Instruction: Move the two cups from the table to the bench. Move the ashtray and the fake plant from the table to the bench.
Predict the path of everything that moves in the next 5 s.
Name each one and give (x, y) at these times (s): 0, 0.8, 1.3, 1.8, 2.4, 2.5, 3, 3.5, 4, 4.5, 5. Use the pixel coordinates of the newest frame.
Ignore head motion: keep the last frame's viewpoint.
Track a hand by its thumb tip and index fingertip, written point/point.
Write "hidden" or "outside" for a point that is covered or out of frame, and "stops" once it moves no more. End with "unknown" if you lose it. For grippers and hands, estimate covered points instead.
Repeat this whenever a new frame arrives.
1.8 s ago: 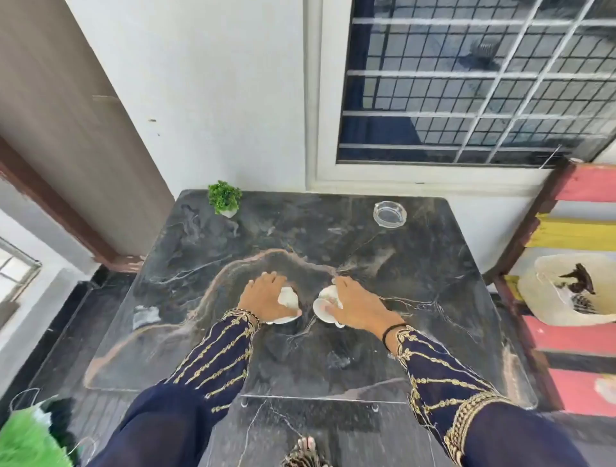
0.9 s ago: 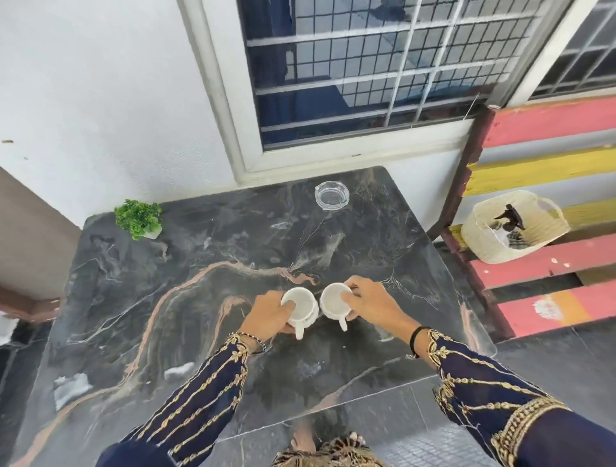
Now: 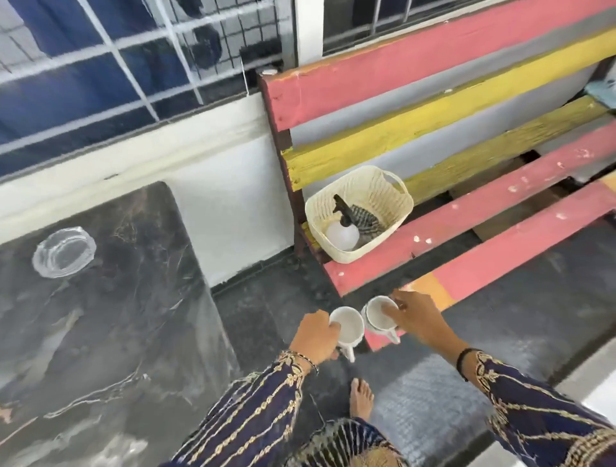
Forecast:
white cup: (346, 327) (377, 318) stops
white cup: (380, 316) (401, 307) hidden hidden hidden hidden hidden hidden (402, 307) stops
clear glass ashtray: (64, 252) (64, 252) (64, 252) (64, 252) (64, 252) (65, 250) (61, 264) (26, 315) (55, 349) (280, 338) (412, 289)
small green fake plant: outside outside outside outside outside outside outside outside outside (215, 329) (355, 278)
left hand: (332, 322)/(328, 332) (369, 316)/(360, 312) (340, 298)/(324, 291) (113, 366)/(121, 352) outside outside outside outside outside (174, 351)/(181, 337) (349, 275)/(351, 266)
right hand: (388, 306)/(389, 314) (408, 301)/(408, 300) (372, 290)/(375, 292) (129, 348)/(136, 359) (29, 290)/(33, 297) (39, 269)/(64, 278) (53, 279)/(56, 293) (27, 323)/(30, 338) (69, 363)/(69, 383) (297, 342)/(301, 371) (430, 304)/(425, 329)

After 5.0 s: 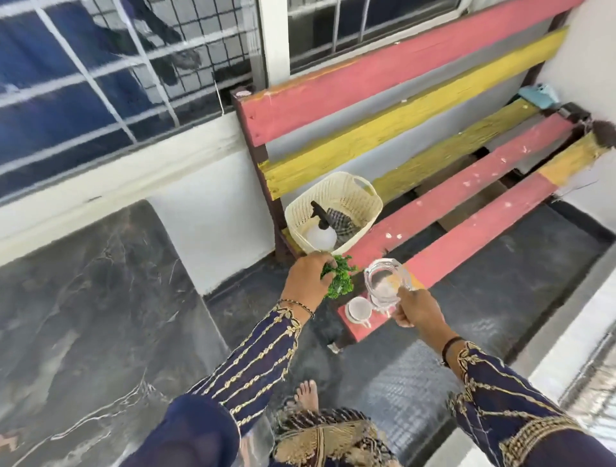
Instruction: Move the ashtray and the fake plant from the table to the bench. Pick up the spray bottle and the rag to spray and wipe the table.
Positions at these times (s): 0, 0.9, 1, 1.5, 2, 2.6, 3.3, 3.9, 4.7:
clear glass ashtray: (387, 280) (425, 265) (425, 265) (424, 258) (419, 249) (412, 237) (412, 237) hidden hidden
small green fake plant: (337, 275) (384, 239) (386, 238) (390, 236) (389, 240) (389, 240) (389, 240) (389, 240) hidden
white spray bottle with black nozzle: (321, 231) (321, 231) (321, 231) (321, 231) (321, 231) (333, 215) (343, 199) (327, 197) outside
checkered rag: (342, 223) (342, 223) (342, 223) (342, 223) (342, 223) (342, 225) (342, 227) (311, 226) outside
left hand: (332, 273)/(333, 265) (389, 233)/(389, 229) (391, 231)/(391, 227) (397, 228)/(397, 218) (349, 201)/(347, 200) (311, 213)/(314, 210) (335, 216)/(335, 230) (292, 216)/(299, 218) outside
right hand: (403, 291)/(400, 313) (436, 280)/(436, 288) (436, 280)/(437, 287) (419, 246)/(430, 262) (353, 218)/(351, 211) (332, 202)/(333, 199) (342, 184)/(344, 181) (302, 168)/(307, 170) outside

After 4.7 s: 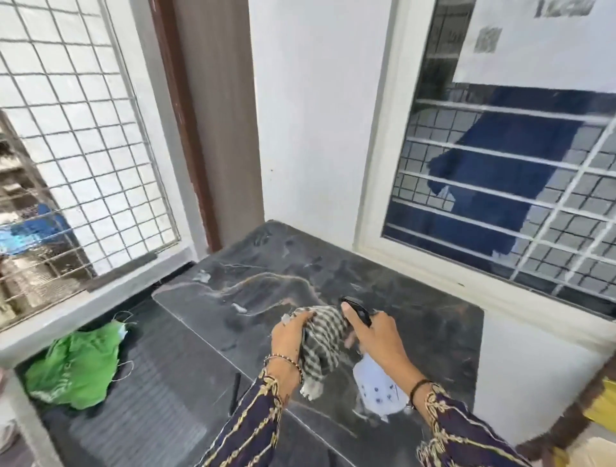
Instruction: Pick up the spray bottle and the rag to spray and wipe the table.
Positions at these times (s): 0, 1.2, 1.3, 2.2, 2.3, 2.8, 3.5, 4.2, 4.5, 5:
white spray bottle with black nozzle: (375, 376) (264, 262) (270, 255) (287, 274) (285, 285) (273, 338) (313, 327) (364, 295) (382, 318) (393, 405)
checkered rag: (320, 345) (218, 266) (224, 260) (223, 252) (221, 250) (208, 264) (262, 279) (299, 275) (302, 273) (305, 293)
left hand: (316, 315)/(312, 318) (215, 241)/(215, 249) (220, 235)/(221, 242) (223, 231)/(221, 236) (219, 228)/(217, 236) (200, 241)/(200, 247) (258, 251)/(257, 258) (304, 253)/(300, 262) (307, 256)/(303, 261) (306, 273)/(300, 274)
right hand: (346, 306)/(351, 347) (251, 227)/(257, 246) (260, 221)/(264, 241) (286, 236)/(288, 258) (278, 247)/(285, 270) (251, 290)/(262, 317) (303, 271)/(309, 300) (371, 250)/(370, 274) (387, 267)/(385, 294) (374, 327)/(382, 365)

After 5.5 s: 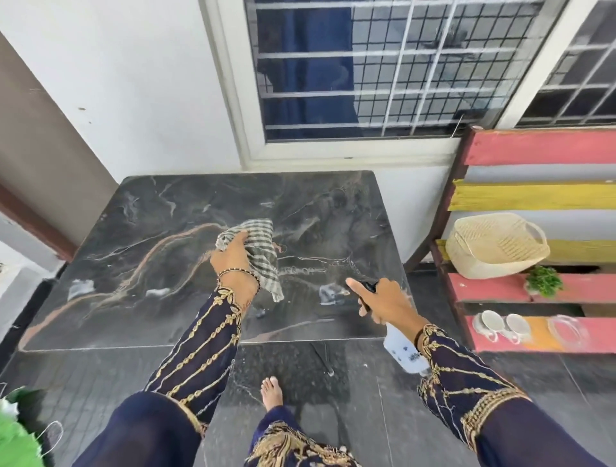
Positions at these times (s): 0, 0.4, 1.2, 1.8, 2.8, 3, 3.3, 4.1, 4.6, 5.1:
white spray bottle with black nozzle: (402, 343) (451, 358) (400, 225) (401, 195) (489, 228) (481, 233) (484, 230) (505, 224) hidden hidden
checkered rag: (258, 252) (301, 252) (316, 214) (331, 197) (456, 214) (454, 214) (454, 208) (350, 239) (196, 268) (106, 245)
left hand: (252, 232)/(243, 237) (296, 230)/(287, 235) (309, 193)/(302, 207) (326, 181)/(323, 188) (452, 201)/(449, 206) (450, 203)/(448, 207) (449, 197)/(443, 199) (347, 212)/(334, 225) (191, 241)/(189, 243) (70, 237)/(49, 234)
right hand: (346, 279)/(362, 307) (401, 282)/(419, 318) (365, 190)/(373, 212) (383, 161)/(384, 183) (486, 224)/(496, 235) (484, 231)/(487, 239) (488, 227)/(488, 234) (368, 187)/(344, 204) (205, 262)/(215, 271) (101, 209)/(95, 213)

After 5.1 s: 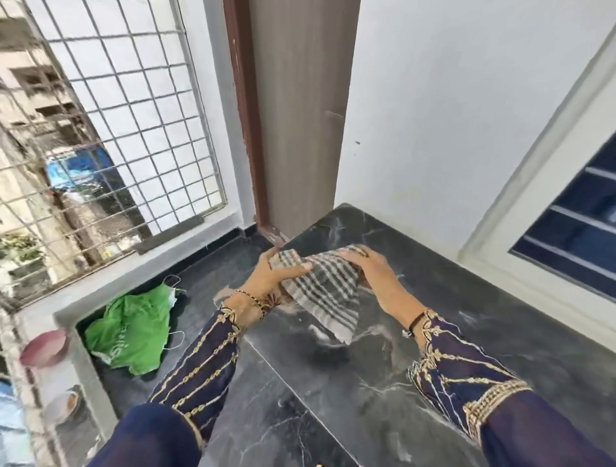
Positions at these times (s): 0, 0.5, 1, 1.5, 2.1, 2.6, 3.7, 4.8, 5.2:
checkered rag: (325, 287) (288, 270) (266, 266) (265, 287) (255, 276) (244, 293) (331, 222) (357, 232) (311, 277)
left hand: (310, 268)/(294, 250) (273, 269)/(278, 250) (249, 248)/(253, 247) (228, 273)/(234, 273) (215, 269)/(224, 269) (226, 269)/(231, 271) (305, 258)/(314, 226) (306, 258)/(315, 228) (274, 269)/(285, 261)
right hand: (341, 253)/(335, 254) (290, 257)/(303, 234) (273, 245)/(283, 241) (244, 284)/(267, 280) (237, 288)/(236, 270) (219, 307)/(230, 290) (318, 224)/(317, 214) (341, 237)/(341, 225) (292, 285)/(289, 272)

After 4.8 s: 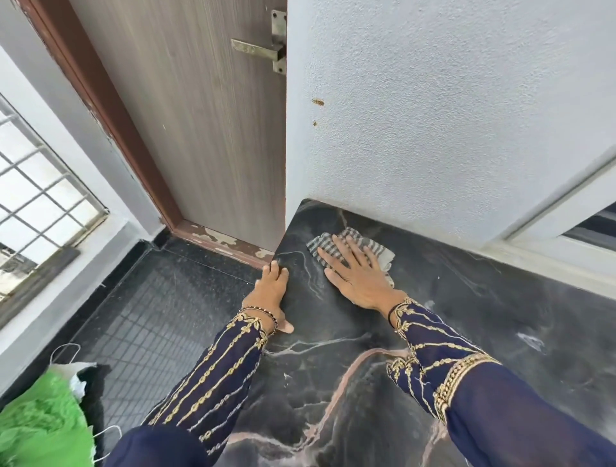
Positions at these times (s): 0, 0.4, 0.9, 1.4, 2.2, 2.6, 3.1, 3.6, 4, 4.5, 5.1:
checkered rag: (350, 255) (318, 382) outside (381, 392) (396, 245) (435, 265) (423, 390) outside outside (496, 430) (466, 280)
left hand: (289, 330)/(282, 265) (249, 401)/(262, 365) outside/(285, 448) (343, 381)/(340, 358) (384, 331)/(352, 275) (388, 348)/(349, 276) (366, 394)/(369, 357) outside outside (460, 413)/(453, 383) (476, 396)/(421, 314)
right hand: (329, 269)/(322, 247) (293, 413)/(274, 384) outside (355, 421)/(337, 389) (382, 251)/(372, 231) (415, 275)/(407, 253) (400, 425)/(382, 389) outside outside (474, 438)/(453, 401) (453, 281)/(441, 261)

